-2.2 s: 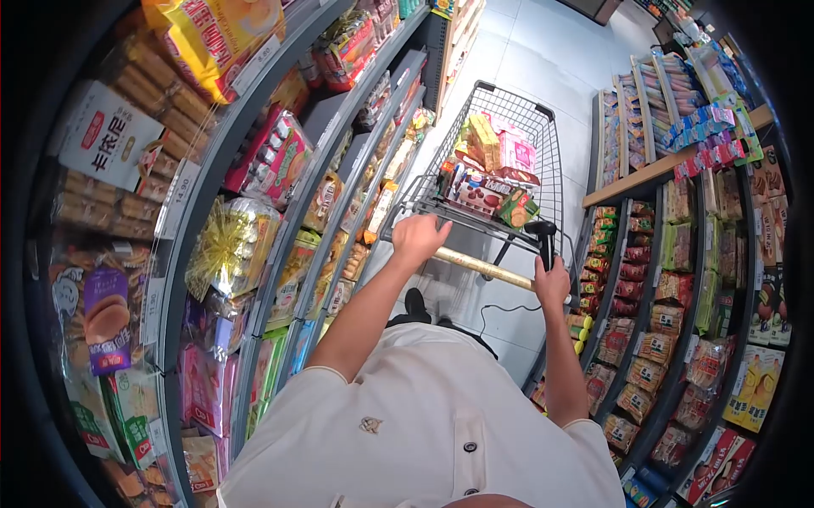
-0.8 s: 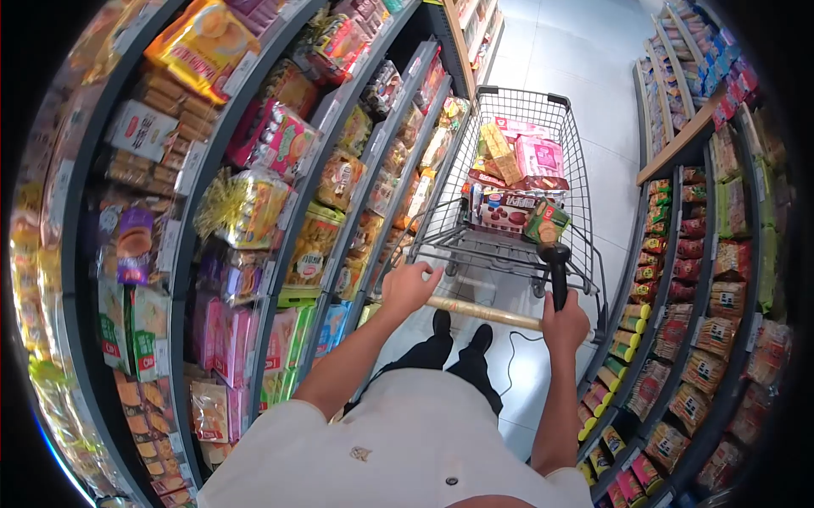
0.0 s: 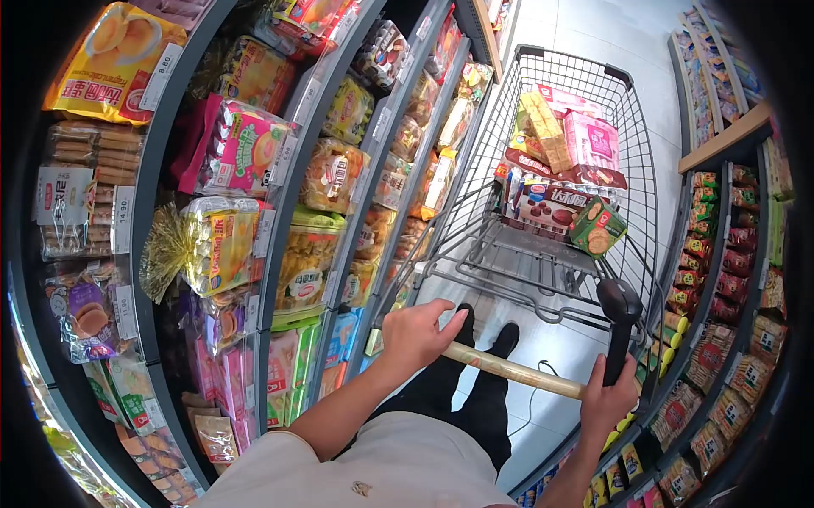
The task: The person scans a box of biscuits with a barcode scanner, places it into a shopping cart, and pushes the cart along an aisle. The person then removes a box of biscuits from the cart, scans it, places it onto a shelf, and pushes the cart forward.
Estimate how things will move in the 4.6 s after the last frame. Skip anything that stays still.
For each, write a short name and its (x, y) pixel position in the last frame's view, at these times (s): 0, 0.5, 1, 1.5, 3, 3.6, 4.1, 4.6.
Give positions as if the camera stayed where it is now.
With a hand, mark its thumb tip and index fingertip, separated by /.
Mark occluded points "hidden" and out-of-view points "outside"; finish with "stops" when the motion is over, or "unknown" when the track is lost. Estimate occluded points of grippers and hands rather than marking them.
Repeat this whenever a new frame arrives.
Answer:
wire shopping cart: (553, 210) (554, 214) (566, 224) (568, 272) (426, 361) (385, 392) (382, 436) (384, 466)
black barcode scanner: (619, 315) (614, 319) (607, 331) (581, 357) (528, 419) (468, 451) (458, 476) (443, 497)
left hand: (464, 314)/(450, 309) (456, 313)/(445, 307) (451, 321)/(440, 319) (433, 342)/(422, 342) (380, 409)/(374, 400) (350, 422)/(347, 413) (352, 450)/(348, 441) (354, 468)/(350, 461)
right hand: (603, 358)/(617, 354) (596, 363)/(611, 359) (587, 373)/(605, 366) (563, 398)/(582, 391) (510, 442)/(533, 438) (457, 466)/(474, 467) (448, 486)/(465, 487) (437, 505)/(453, 506)

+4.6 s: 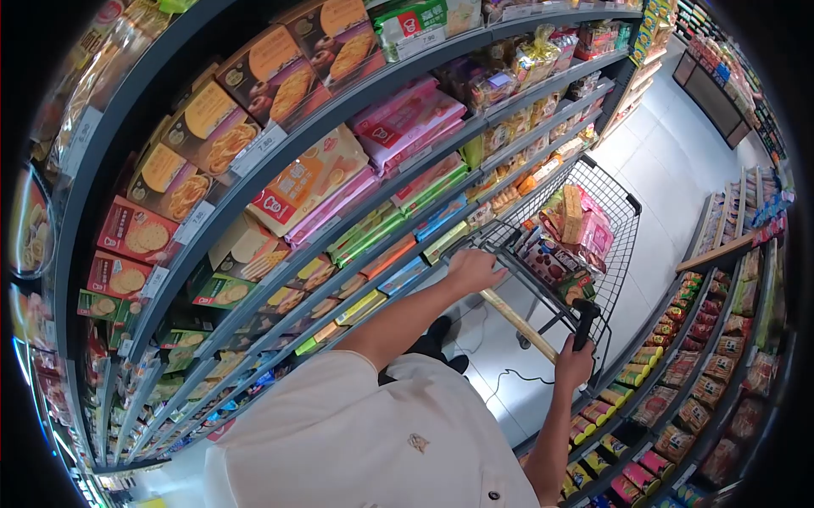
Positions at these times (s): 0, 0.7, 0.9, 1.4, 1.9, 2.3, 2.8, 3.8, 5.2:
wire shopping cart: (565, 257) (509, 277) (496, 283) (463, 295) (449, 318) (449, 338) (441, 357) (416, 383) (337, 407)
black barcode scanner: (585, 319) (546, 344) (533, 353) (503, 370) (482, 390) (475, 404) (470, 416) (425, 441) (356, 465)
left hand: (504, 272)/(487, 273) (454, 296)/(440, 296) (441, 306)/(429, 303) (406, 320)/(394, 318) (389, 341)/(379, 336) (383, 356)/(375, 349) (375, 373)/(366, 368) (334, 382)/(336, 380) (278, 408)/(283, 405)
right hand: (573, 335)/(579, 345) (531, 359)/(546, 367) (519, 369)/(531, 377) (485, 387)/(496, 397) (465, 404)/(478, 412) (457, 418)/(470, 425) (454, 430)/(465, 437) (409, 451)/(421, 458) (344, 472)/(358, 479)

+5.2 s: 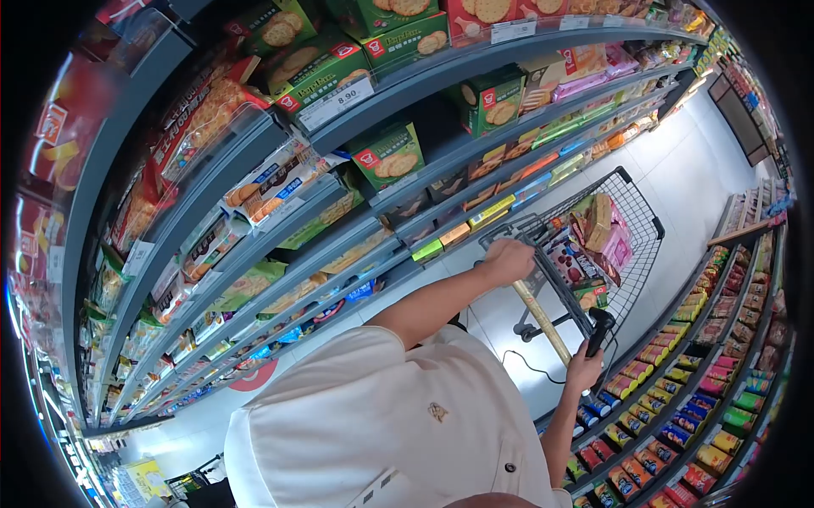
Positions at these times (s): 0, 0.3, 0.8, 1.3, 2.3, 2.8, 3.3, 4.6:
wire shopping cart: (582, 259) (588, 268) (591, 303) (573, 295) stops
black barcode scanner: (599, 326) (592, 332) (571, 357) (555, 368) (626, 392) (594, 375) (573, 356) (562, 363)
green biscuit box: (591, 297) (591, 297) (591, 297) (571, 322) (581, 289) (574, 286) (551, 281) (501, 199)
left hand: (529, 261)/(524, 262) (516, 266)/(514, 264) (538, 283)/(538, 278) (559, 328)/(563, 307) (579, 256)/(593, 271) (582, 253)/(587, 267) (561, 248)/(560, 262) (493, 200)/(476, 174)
right hand: (586, 341)/(592, 350) (580, 350)/(585, 350) (555, 378)/(565, 374) (538, 388)/(552, 388) (606, 415)/(615, 395) (575, 402)/(592, 382) (553, 377)/(569, 354) (547, 371)/(547, 362)

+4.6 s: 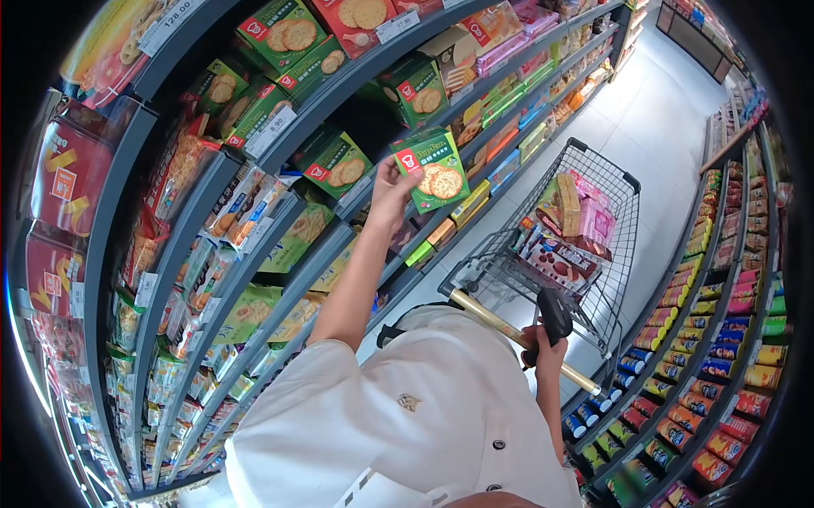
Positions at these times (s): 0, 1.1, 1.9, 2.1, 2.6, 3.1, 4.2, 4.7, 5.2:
black barcode scanner: (553, 315) (533, 301) stops
green biscuit box: (430, 169) (389, 116) (418, 151) (367, 118) (221, 93) (218, 87) (224, 88) stops
left hand: (421, 171)/(405, 156) (392, 128)/(362, 99) (413, 165)/(385, 123) (360, 139)/(328, 97) (217, 105)/(180, 87) (209, 90)/(178, 85) (216, 87)/(179, 80) (211, 91)/(180, 84) (211, 94)/(177, 87)
right hand: (539, 326)/(538, 318) (523, 315)/(521, 309) stops

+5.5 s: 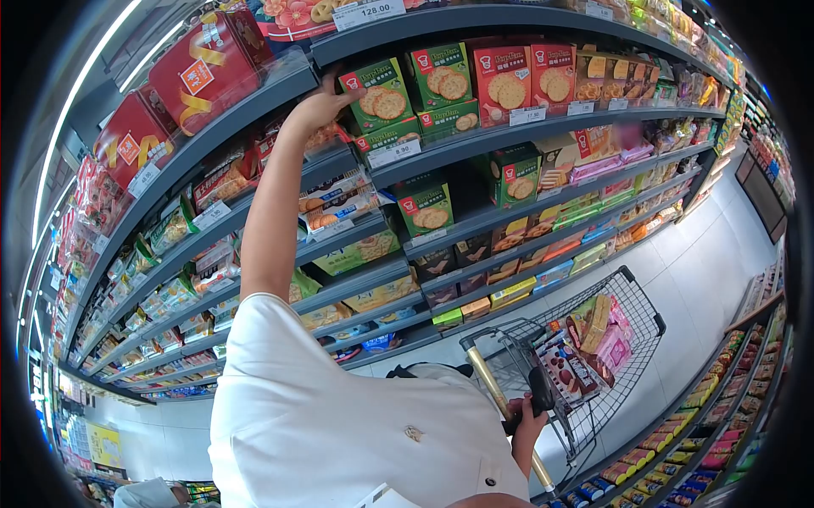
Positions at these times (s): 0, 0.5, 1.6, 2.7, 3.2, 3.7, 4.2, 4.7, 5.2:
wire shopping cart: (570, 359) (570, 359) (580, 359) (590, 371) (592, 366) (592, 364) (601, 358) (612, 345) (611, 342)
black barcode scanner: (539, 389) (538, 389) (549, 395) (608, 413) (580, 414) (582, 411) (596, 393) stops
left hand: (364, 93)/(332, 69) (365, 93)/(331, 70) (508, 373)/(508, 365) (514, 367)/(509, 357) (517, 367)/(509, 359) (518, 367)/(510, 360) (519, 362)/(512, 357) (546, 338)/(537, 335) (559, 326)/(547, 325)
right hand: (527, 398)/(526, 395) (527, 397)/(526, 395) (537, 400)/(539, 394) (598, 419)/(601, 418) (572, 424)/(576, 422) (576, 419)/(574, 424) (553, 438)/(562, 439) (626, 395)/(637, 391) (695, 354)/(733, 333)

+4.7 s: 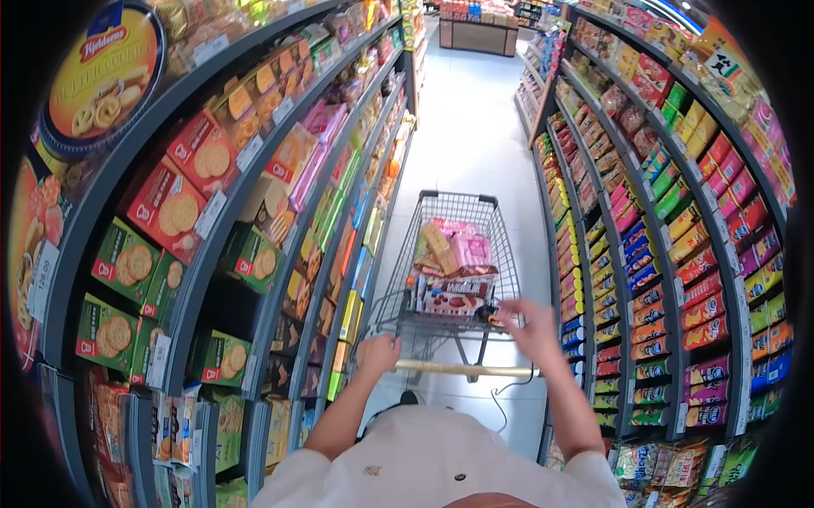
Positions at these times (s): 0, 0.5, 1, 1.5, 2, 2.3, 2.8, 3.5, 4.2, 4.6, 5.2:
wire shopping cart: (452, 279) (443, 278) (434, 271) (437, 266) (433, 240) (440, 225) (453, 200) (445, 172) (440, 150) (439, 144) (441, 135)
left hand: (399, 340)/(392, 344) (397, 322)/(390, 330) (396, 312)/(390, 319) (384, 312)/(379, 318) (391, 302)/(376, 302) (393, 290)/(382, 286) (399, 262)/(390, 260) (406, 219)/(398, 217) (406, 191)/(400, 191) (409, 184)/(401, 183) (414, 172)/(407, 172)
right hand: (498, 319)/(503, 306) (447, 480)/(472, 468) (376, 383)/(376, 370) (459, 367)/(477, 360) (460, 329)/(470, 328) (464, 306)/(474, 305) (473, 271)/(479, 272) (472, 229)/(481, 230) (468, 203)/(476, 205) (468, 196)/(476, 198) (471, 182)/(478, 183)

